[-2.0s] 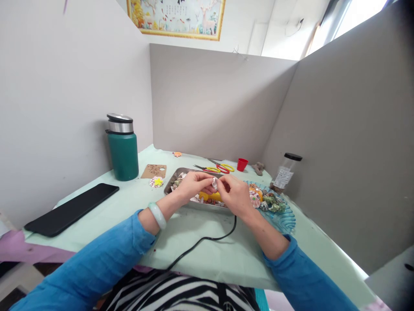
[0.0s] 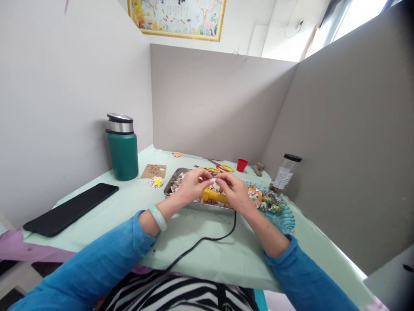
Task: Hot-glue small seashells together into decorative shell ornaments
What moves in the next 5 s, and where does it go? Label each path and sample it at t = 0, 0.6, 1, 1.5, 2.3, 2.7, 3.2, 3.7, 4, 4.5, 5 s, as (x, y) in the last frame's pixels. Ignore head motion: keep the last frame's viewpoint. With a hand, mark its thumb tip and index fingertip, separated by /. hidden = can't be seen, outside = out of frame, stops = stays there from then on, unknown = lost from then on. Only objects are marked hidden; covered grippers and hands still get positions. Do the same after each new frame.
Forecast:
small white shell ornament: (214, 180) (214, 179) (219, 179) (266, 186) (274, 190) (277, 196) (278, 199) hidden hidden hidden hidden
left hand: (213, 181)/(212, 180) (212, 181)/(212, 177) (213, 181)/(211, 172) (210, 179)/(210, 173) (211, 181)/(212, 180) (211, 181)/(212, 181) (211, 181)/(212, 180) (209, 177)/(209, 177) (195, 170)/(196, 167) (188, 166)/(191, 166) (193, 176)/(195, 177)
right hand: (219, 180)/(215, 180) (219, 182)/(216, 181) (222, 180)/(222, 180) (266, 187)/(269, 188) (277, 191)/(278, 192) (281, 197)/(281, 196) (281, 200)/(282, 199) (280, 194)/(282, 196) (280, 189)/(281, 193) (274, 186)/(275, 189) (262, 181)/(261, 184)

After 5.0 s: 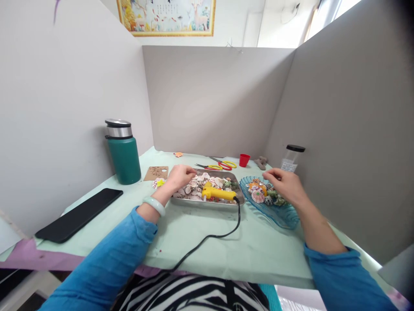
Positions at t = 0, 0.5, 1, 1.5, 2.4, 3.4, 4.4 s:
yellow hot glue gun: (217, 192) (212, 192) (227, 168) (229, 167) (226, 165) (232, 162) (227, 164)
left hand: (194, 174)/(197, 175) (196, 172)/(192, 177) (192, 188)/(197, 189) (203, 191)/(206, 193) (219, 179)/(215, 183) (215, 194)/(219, 199) (221, 184)/(222, 186)
right hand: (265, 174)/(264, 178) (215, 198)/(218, 191) (222, 175)/(224, 175) (226, 173)/(228, 178) (221, 177)/(221, 174) (227, 173)/(229, 173) (220, 176)/(221, 172)

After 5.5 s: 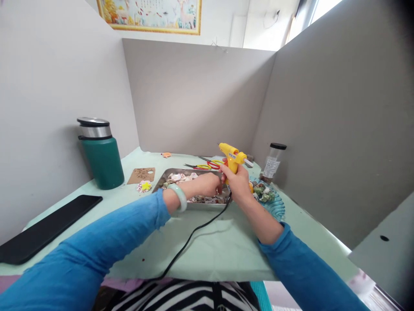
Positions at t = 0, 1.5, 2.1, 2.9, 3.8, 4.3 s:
yellow hot glue gun: (232, 157) (216, 164) (215, 164) (217, 164) (213, 168) (211, 170)
thin white shell piece: hidden (198, 177) (200, 178) (204, 178) (187, 165) (187, 166)
left hand: (214, 193)/(218, 195) (199, 181)/(201, 175) (202, 179)/(198, 177) (202, 179)/(202, 180) (186, 163)/(185, 167) (186, 163)/(185, 166)
right hand: (222, 166)/(223, 161) (208, 176)/(209, 174) (208, 176)/(206, 172) (210, 173)/(209, 172) (205, 179)/(207, 180) (204, 180)/(206, 181)

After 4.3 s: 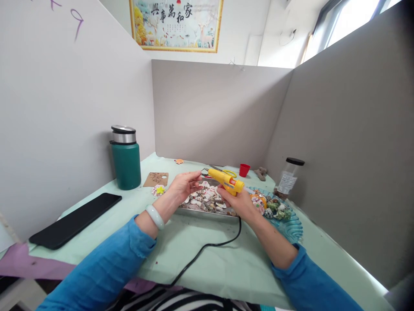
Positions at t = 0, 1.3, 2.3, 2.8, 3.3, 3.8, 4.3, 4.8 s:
yellow hot glue gun: (226, 180) (224, 182) (220, 187) stops
right hand: (218, 190)/(219, 190) (219, 190)/(219, 190) (224, 194)/(220, 189) stops

